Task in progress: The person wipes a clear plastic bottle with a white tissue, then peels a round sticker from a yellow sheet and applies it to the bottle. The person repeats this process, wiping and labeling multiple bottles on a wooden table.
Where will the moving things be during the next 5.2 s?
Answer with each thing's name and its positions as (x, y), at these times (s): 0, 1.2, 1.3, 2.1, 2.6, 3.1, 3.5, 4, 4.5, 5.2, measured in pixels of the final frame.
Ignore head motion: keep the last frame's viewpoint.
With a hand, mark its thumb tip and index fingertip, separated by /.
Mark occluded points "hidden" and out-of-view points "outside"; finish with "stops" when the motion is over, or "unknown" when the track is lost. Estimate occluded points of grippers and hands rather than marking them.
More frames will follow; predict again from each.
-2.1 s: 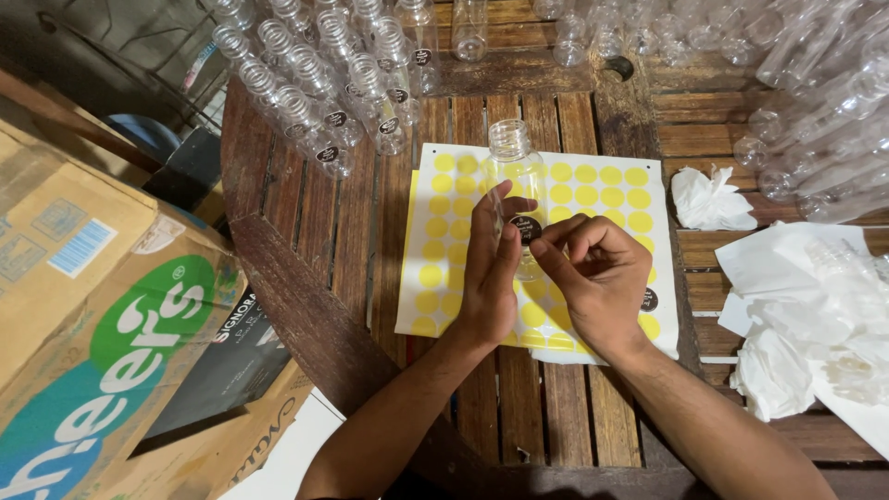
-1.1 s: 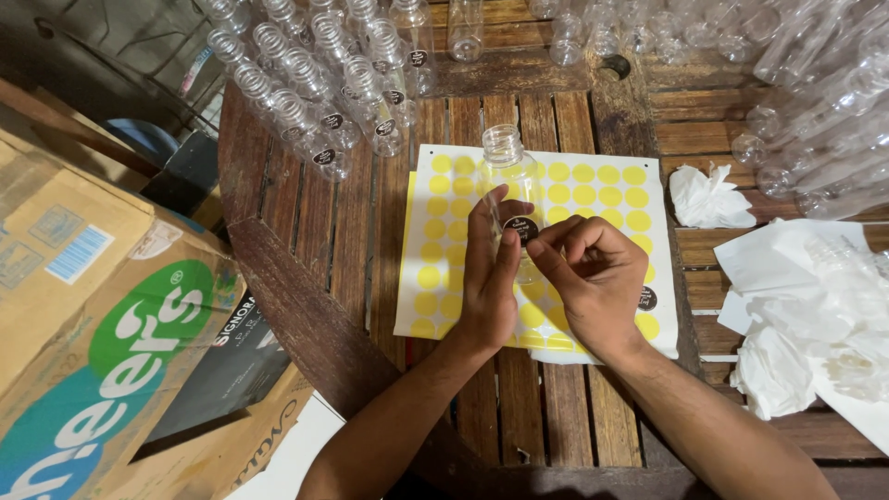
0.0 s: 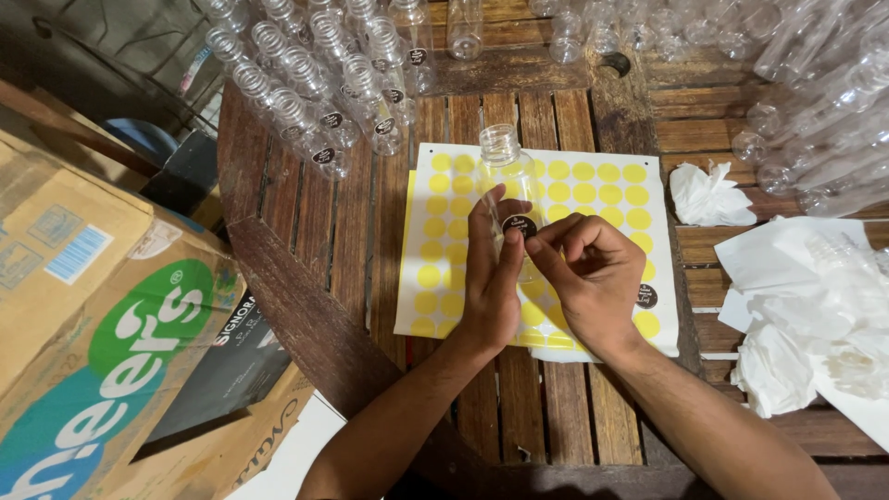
clear plastic bottle with round black sticker: (510, 200) (508, 201) (508, 201) (508, 201) (507, 201) (517, 202) (518, 205) (501, 193) (438, 141) (423, 166)
left hand: (513, 236)/(501, 188) (515, 235)/(501, 188) (515, 235)/(502, 189) (513, 233)/(500, 189) (509, 231)/(499, 190) (515, 232)/(506, 190) (492, 218)/(508, 187) (478, 215)/(476, 173) (338, 175)/(255, 158) (355, 179)/(289, 153)
right hand: (529, 243)/(565, 267) (525, 243)/(564, 269) (525, 243)/(563, 269) (522, 246)/(560, 269) (522, 246)/(559, 268) (534, 231)/(552, 241) (529, 238)/(550, 231) (503, 232)/(517, 205) (444, 213)/(458, 153) (439, 226)/(445, 172)

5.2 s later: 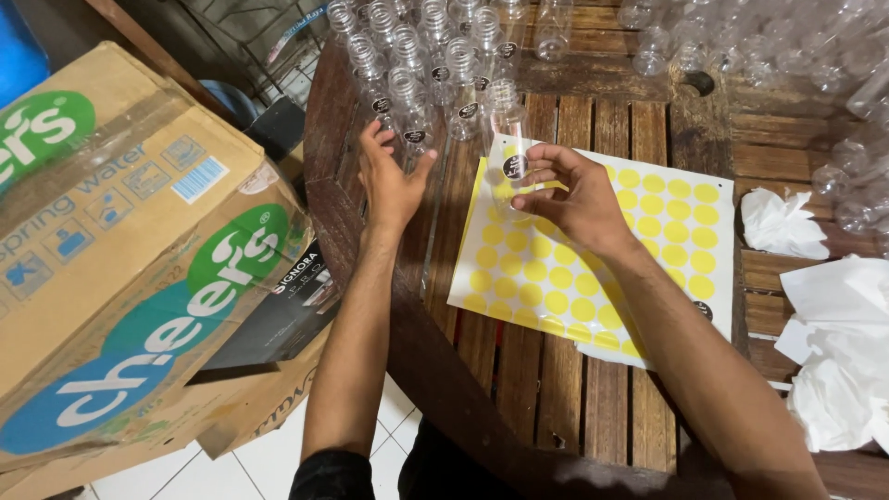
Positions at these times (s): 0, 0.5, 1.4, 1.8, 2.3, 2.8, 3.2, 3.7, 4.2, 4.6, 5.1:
clear plastic bottle with round black sticker: (508, 149) (510, 148) (513, 148) (514, 147) (514, 148) (514, 148) (514, 148) (514, 148) (520, 139) stops
clear plastic bottle with round black sticker: (411, 117) (434, 134) (466, 155) (465, 154) (465, 153) (465, 154) (464, 155) (465, 154) (405, 133) stops
left hand: (432, 156)/(377, 123) (462, 188)/(435, 154) (477, 207)/(460, 180) (478, 206)/(461, 180) (478, 205)/(463, 180) (477, 205)/(462, 179) (477, 207)/(460, 181) (478, 207)/(461, 180) (419, 172)/(391, 138) (415, 174)/(375, 142) (535, 183)/(506, 131)
right hand: (513, 208)/(527, 158) (514, 207)/(529, 158) (518, 205)/(531, 158) (520, 205)/(533, 158) (520, 204)/(533, 158) (520, 204)/(532, 159) (521, 204)/(532, 158) (521, 203)/(532, 158) (527, 200)/(541, 150) (527, 204)/(543, 147) (535, 206)/(546, 152)

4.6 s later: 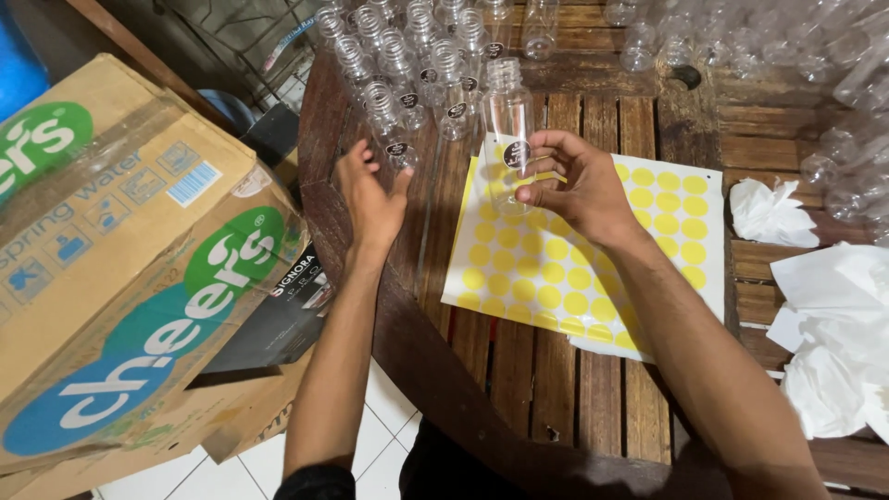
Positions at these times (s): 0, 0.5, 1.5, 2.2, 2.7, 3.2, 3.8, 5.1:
clear plastic bottle with round black sticker: (510, 135) (510, 138) (603, 177) (576, 182) (583, 198) (575, 215) (575, 214) (558, 190)
crumpled white tissue: (770, 214) (770, 214) (770, 214) (761, 204) (622, 191) (609, 161) (577, 188) (568, 226)
left hand: (407, 174)/(366, 144) (519, 178)/(490, 128) (583, 178)/(589, 147) (555, 181)/(571, 151) (576, 196)/(578, 172) (568, 193)/(597, 181) (562, 203)/(584, 194) (527, 180)/(551, 155)
right hand: (514, 199)/(529, 143) (521, 201)/(531, 148) (611, 182)/(612, 165) (747, 222)/(751, 181) (629, 215)/(619, 194) (597, 217)/(598, 156) (570, 257)/(565, 201) (583, 226)/(569, 217)

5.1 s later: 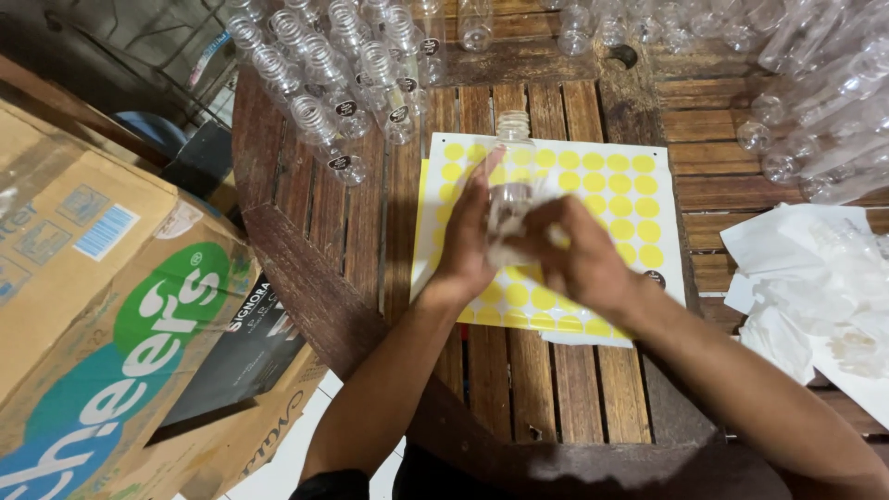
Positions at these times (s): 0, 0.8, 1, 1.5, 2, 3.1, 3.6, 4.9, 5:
clear plastic bottle with round black sticker: (510, 187) (502, 187) (496, 182) (491, 183) (492, 186) (499, 180) (470, 194) (466, 235) (483, 273)
crumpled white tissue: (524, 225) (520, 191) (540, 194) (528, 199) (532, 214) (496, 230) hidden (453, 299) (460, 290)
left hand: (477, 182)/(499, 151) (530, 201)/(485, 152) (535, 203)/(483, 147) (513, 191)/(470, 148) (514, 196)/(483, 155) (492, 183)/(489, 155) (432, 180)/(446, 152) (432, 233)/(461, 201) (452, 241)/(483, 208)
right hand: (538, 222)/(523, 216) (533, 227)/(531, 190) (565, 189)/(558, 179) (548, 197)/(549, 168) (532, 208)/(521, 174) (512, 197)/(491, 204) (473, 238)/(441, 245) (461, 378)/(455, 240) (486, 284)/(448, 168)

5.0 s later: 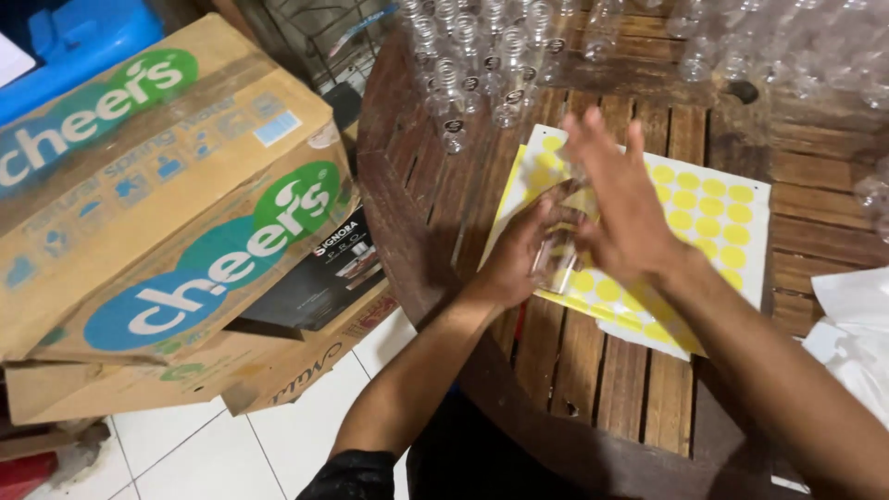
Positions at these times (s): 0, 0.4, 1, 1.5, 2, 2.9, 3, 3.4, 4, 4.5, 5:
clear plastic bottle with round black sticker: (564, 239) (573, 205) (573, 218) (554, 192) (559, 196) (574, 223) (571, 221) (576, 215) (575, 216) (588, 215) (580, 225)
crumpled white tissue: (568, 204) (589, 189) (568, 220) (552, 245) (555, 244) (615, 166) (617, 162) (608, 169) (601, 181) (608, 200) (653, 153)
left hand: (547, 198)/(578, 184) (540, 183)/(576, 165) (555, 197)/(583, 185) (529, 176)/(556, 156) (526, 174)/(557, 161) (553, 190)/(590, 189) (552, 191)/(593, 192) (560, 196)/(581, 181) (585, 216)/(582, 184) (590, 227)/(595, 187) (557, 198)/(594, 194)
right hand: (577, 228)/(569, 125) (553, 296)/(531, 209) (588, 243)/(572, 150) (520, 349)/(500, 271) (580, 238)/(564, 233) (617, 153)/(613, 150) (620, 155)/(616, 148) (615, 173)/(616, 161) (603, 174)/(599, 174) (621, 182)/(628, 199) (674, 144)/(646, 124)

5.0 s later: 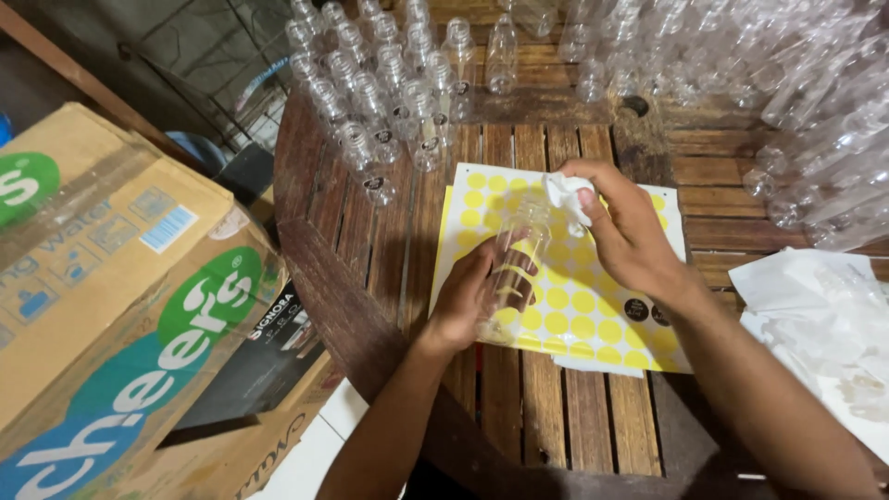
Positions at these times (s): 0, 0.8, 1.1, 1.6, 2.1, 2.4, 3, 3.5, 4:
clear plastic bottle with round black sticker: (515, 269) (559, 233) (566, 238) (569, 261) (571, 267) (571, 267) (572, 259) stops
crumpled white tissue: (567, 197) (612, 167) (617, 181) (631, 188) (626, 196) (629, 198) (628, 188) stops
left hand: (488, 249)/(523, 234) (543, 199)/(590, 205) (544, 207)/(595, 214) (559, 232)/(613, 259) (558, 229)/(615, 261) (560, 231)/(613, 266) (555, 219)/(612, 249) stops
right hand: (584, 187)/(555, 171) (614, 169)/(598, 146) (634, 167)/(580, 150) (619, 173)/(586, 174) (629, 190)/(591, 182) (616, 183)/(590, 204) (618, 172)/(583, 163) (612, 177)/(586, 146) (606, 176)/(585, 157)

